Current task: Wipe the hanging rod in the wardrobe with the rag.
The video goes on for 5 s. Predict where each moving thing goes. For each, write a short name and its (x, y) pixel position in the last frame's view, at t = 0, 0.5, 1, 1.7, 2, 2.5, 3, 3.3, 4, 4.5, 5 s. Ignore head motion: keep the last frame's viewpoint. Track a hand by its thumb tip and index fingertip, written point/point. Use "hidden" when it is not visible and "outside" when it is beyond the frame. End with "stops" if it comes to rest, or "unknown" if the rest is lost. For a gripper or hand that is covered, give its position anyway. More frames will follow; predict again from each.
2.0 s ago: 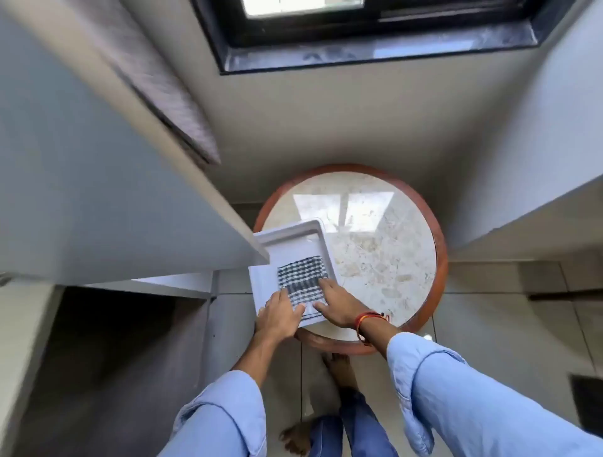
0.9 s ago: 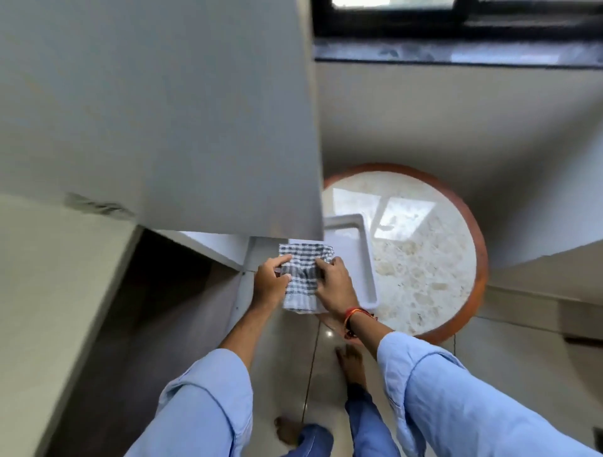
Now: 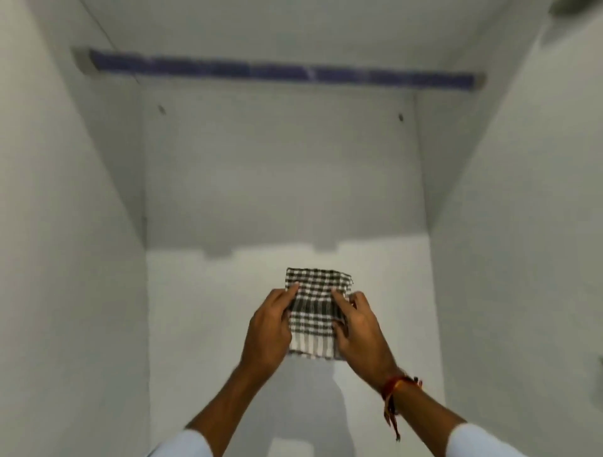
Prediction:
black and white checkered rag: (317, 312) (223, 82) (195, 70) (183, 75) (217, 76) (183, 76) (307, 81) (314, 80) (451, 85) (325, 84) (446, 84)
left hand: (290, 309)/(298, 282) (185, 88)/(180, 41) (168, 76)/(161, 40) (145, 91)/(104, 25) (132, 97)/(99, 22) (152, 96)/(105, 26) (141, 92)/(100, 28) (251, 66)/(230, 12) (281, 82)/(260, 37) stops
right hand: (340, 324)/(333, 289) (249, 99)/(255, 59) (193, 79)/(192, 20) (154, 81)/(142, 31) (192, 69)/(187, 38) (147, 71)/(140, 33) (284, 75)/(288, 52) (290, 76)/(293, 53) (434, 82)/(442, 66) (300, 80)/(297, 52) (428, 82)/(433, 58)

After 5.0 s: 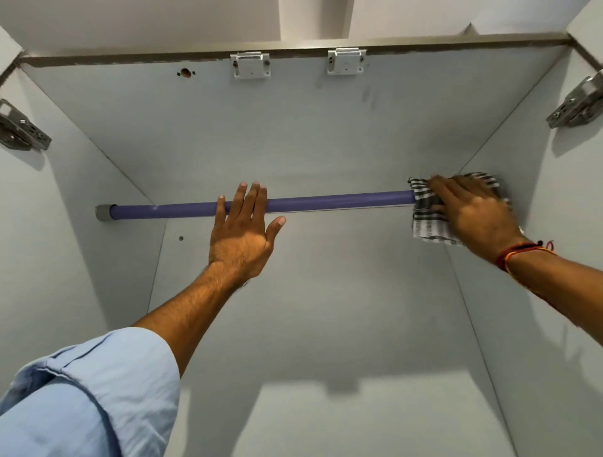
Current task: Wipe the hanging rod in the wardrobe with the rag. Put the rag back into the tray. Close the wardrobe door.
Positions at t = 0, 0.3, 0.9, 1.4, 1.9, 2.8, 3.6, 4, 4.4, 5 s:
black and white checkered rag: (457, 208) (478, 207) outside hidden hidden hidden hidden hidden hidden hidden
wooden wardrobe door with lock: (589, 28) (589, 28) (589, 28) (589, 28) (589, 28) (589, 28) hidden hidden outside outside
left hand: (280, 221)/(260, 187) (286, 223)/(257, 182) (501, 382)/(498, 381) unknown
right hand: (438, 205)/(438, 183) (477, 224)/(468, 182) (507, 406)/(494, 360) unknown

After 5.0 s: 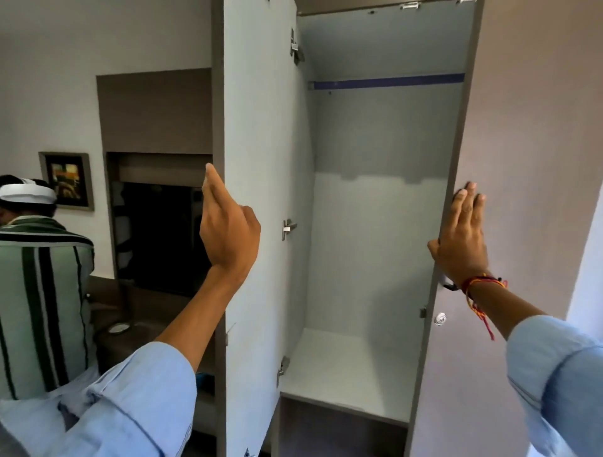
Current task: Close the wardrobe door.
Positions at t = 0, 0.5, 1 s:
wooden wardrobe door with lock: (514, 226) (505, 234) (497, 223)
plain wooden wardrobe door: (254, 231) (328, 217) (344, 207)
left hand: (236, 203)/(208, 167) (387, 222)/(372, 180) (420, 214)/(409, 187)
right hand: (436, 250)/(462, 200) (429, 228)/(444, 195) (425, 227)/(434, 193)

